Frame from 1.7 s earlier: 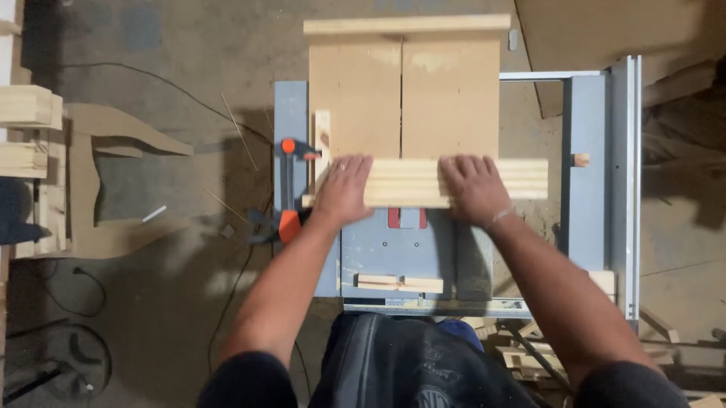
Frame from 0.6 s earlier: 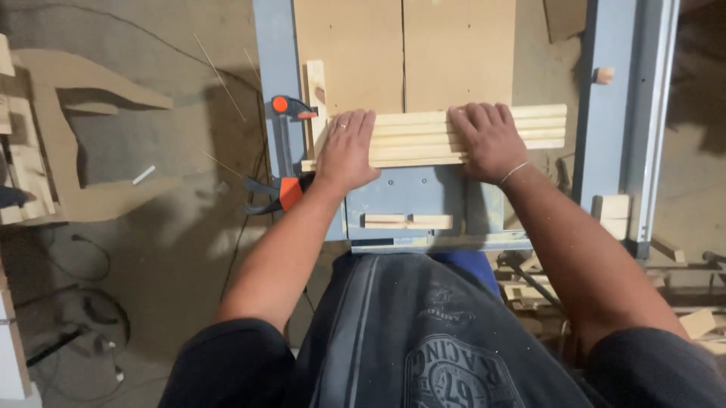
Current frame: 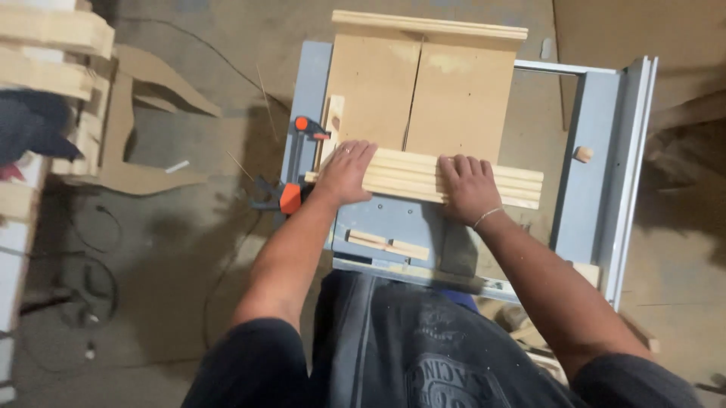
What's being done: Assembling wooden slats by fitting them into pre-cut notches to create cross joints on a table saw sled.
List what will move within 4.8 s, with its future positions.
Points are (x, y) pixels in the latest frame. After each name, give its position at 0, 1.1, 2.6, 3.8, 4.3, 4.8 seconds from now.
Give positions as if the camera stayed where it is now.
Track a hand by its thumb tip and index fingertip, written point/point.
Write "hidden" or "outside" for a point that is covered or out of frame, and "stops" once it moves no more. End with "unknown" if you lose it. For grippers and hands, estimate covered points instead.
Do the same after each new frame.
wooden crosscut sled with clamped stop block: (416, 104) (405, 109) (407, 111) (408, 119) stops
left hand: (368, 195)/(375, 146) (363, 191)/(370, 143) (356, 186)/(369, 144) (357, 189)/(369, 147) (358, 187)/(368, 142) (353, 184)/(369, 142)
right hand: (448, 208)/(442, 162) (498, 212)/(495, 168) (454, 205)/(447, 160) (469, 206)/(465, 158) (504, 209)/(507, 167) (508, 215)/(507, 165)

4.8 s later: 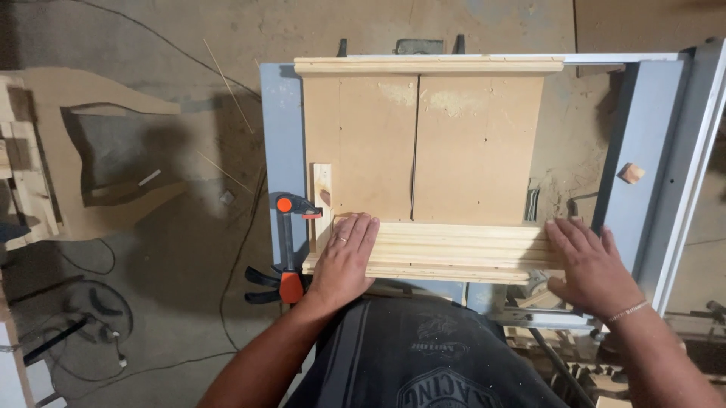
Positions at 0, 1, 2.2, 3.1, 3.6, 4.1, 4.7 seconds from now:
wooden crosscut sled with clamped stop block: (416, 167) (422, 65) (413, 172) (423, 58) (416, 129) (414, 165) (414, 165)
bundle of pine slats: (454, 245) (463, 151) (451, 249) (467, 148) (460, 210) (453, 244) (455, 244)
left hand: (363, 265)/(376, 221) (370, 188)/(376, 127) (361, 269)/(375, 227) (372, 185)/(379, 126) (370, 243)/(377, 189) (369, 269)/(377, 220) (363, 264)/(377, 220)
right hand: (547, 285)/(544, 224) (481, 186)/(474, 127) (542, 274)/(545, 229) (499, 183)/(489, 125) (494, 241)/(481, 189) (550, 275)/(549, 222) (549, 269)/(549, 222)

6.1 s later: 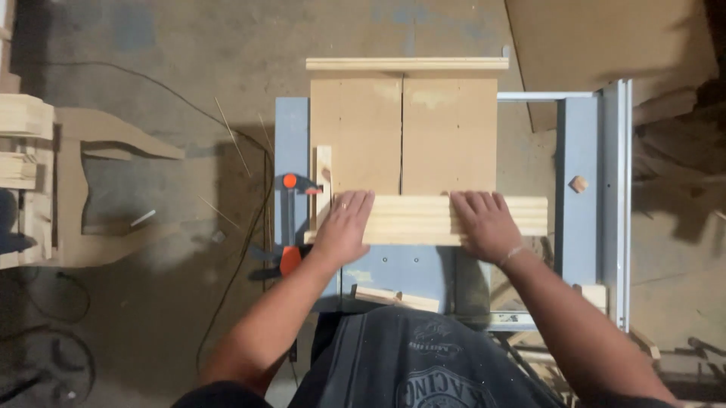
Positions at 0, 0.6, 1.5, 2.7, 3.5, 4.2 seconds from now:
wooden crosscut sled with clamped stop block: (403, 151) (403, 169) (403, 169) (405, 150) (400, 166) (400, 166)
bundle of pine slats: (440, 214) (437, 235) (439, 235) (443, 214) (437, 233) (439, 231)
left hand: (365, 246)/(372, 196) (364, 262)/(371, 212) (365, 265)/(371, 214) (364, 247)/(371, 198) (358, 256)/(367, 211) (360, 259)/(368, 211)
right hand: (464, 242)/(451, 197) (527, 261)/(519, 215) (521, 264)/(515, 217) (466, 238)/(451, 197) (516, 256)/(513, 213) (475, 275)/(467, 222)

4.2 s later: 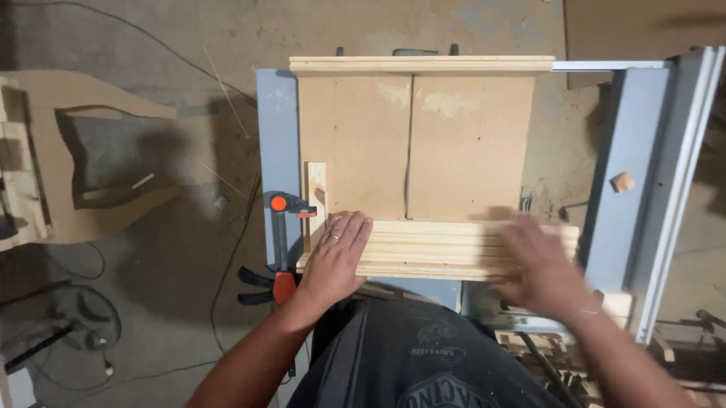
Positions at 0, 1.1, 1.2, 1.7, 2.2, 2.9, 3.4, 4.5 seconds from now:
wooden crosscut sled with clamped stop block: (411, 165) (412, 124) (412, 154) (409, 165) (409, 165) (411, 89) (410, 109) (407, 167)
bundle of pine slats: (451, 244) (455, 201) (455, 229) (450, 243) (450, 243) (456, 172) (454, 190) (450, 245)
left hand: (360, 270)/(370, 221) (364, 235)/(370, 180) (364, 260)/(372, 210) (362, 270)/(370, 220) (358, 266)/(370, 221) (363, 208)/(371, 152) (362, 223)/(370, 170) (356, 270)/(369, 222)
right hand: (489, 294)/(485, 232) (467, 228)/(453, 179) (462, 258)/(449, 209) (538, 277)/(537, 221) (542, 277)/(539, 223) (472, 202)/(456, 149) (470, 218)/(455, 167) (531, 272)/(536, 224)

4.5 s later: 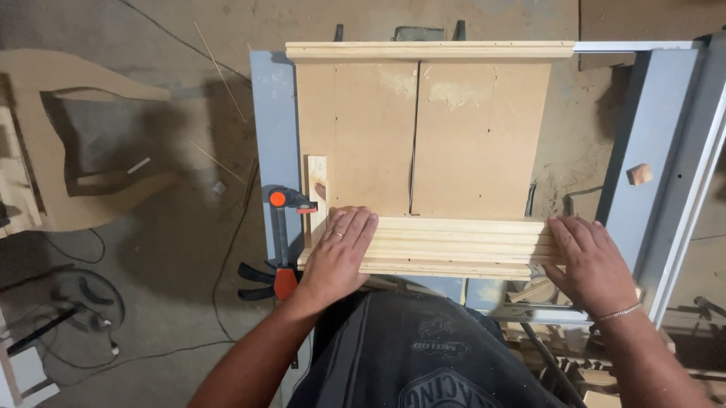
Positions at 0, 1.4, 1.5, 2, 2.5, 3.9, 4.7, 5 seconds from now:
wooden crosscut sled with clamped stop block: (416, 158) (417, 116) (419, 146) (417, 161) (417, 161) (418, 90) (416, 155) (416, 155)
bundle of pine slats: (459, 240) (460, 198) (463, 227) (461, 241) (461, 242) (461, 168) (460, 236) (461, 237)
left hand: (362, 265)/(376, 217) (367, 236)/(378, 179) (371, 259)/(382, 208) (370, 271)/(377, 220) (369, 271)/(376, 221) (366, 199)/(377, 145) (370, 268)/(377, 215) (371, 269)/(376, 215)
right hand: (543, 268)/(551, 219) (470, 227)/(462, 178) (473, 254)/(464, 204) (547, 267)/(556, 220) (545, 268)/(554, 221) (470, 199)/(463, 147) (544, 263)/(551, 213) (545, 265)/(551, 214)

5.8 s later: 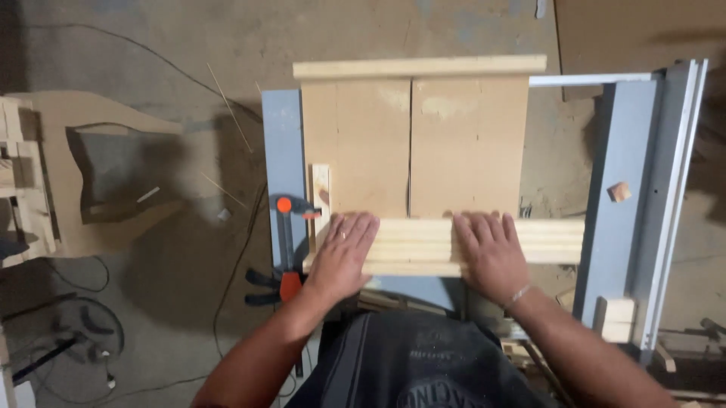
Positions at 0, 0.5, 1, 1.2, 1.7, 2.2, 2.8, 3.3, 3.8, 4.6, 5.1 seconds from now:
wooden crosscut sled with clamped stop block: (412, 164) (410, 97) (413, 172) (410, 173) (413, 171) (413, 171) (410, 137) (407, 143) (409, 170) stops
bundle of pine slats: (457, 240) (453, 172) (459, 249) (458, 249) (462, 250) (459, 246) (453, 203) (450, 208) (456, 248) (460, 249) (455, 244)
left hand: (366, 273)/(377, 222) (367, 203)/(375, 153) (367, 278)/(378, 228) (372, 281)/(378, 228) (366, 278)/(378, 229) (368, 277)/(378, 225) (366, 237)/(376, 187) (365, 240)/(374, 190) (364, 277)/(376, 229) (365, 279)/(377, 228) (367, 270)/(379, 225)
right hand: (466, 270)/(456, 217) (458, 202)/(451, 152) (468, 291)/(459, 229) (510, 278)/(513, 230) (545, 279)/(549, 228) (492, 289)/(486, 243) (465, 233)/(455, 182) (462, 235)/(452, 187) (470, 299)/(469, 231) (544, 277)/(541, 226) (469, 279)/(459, 225)

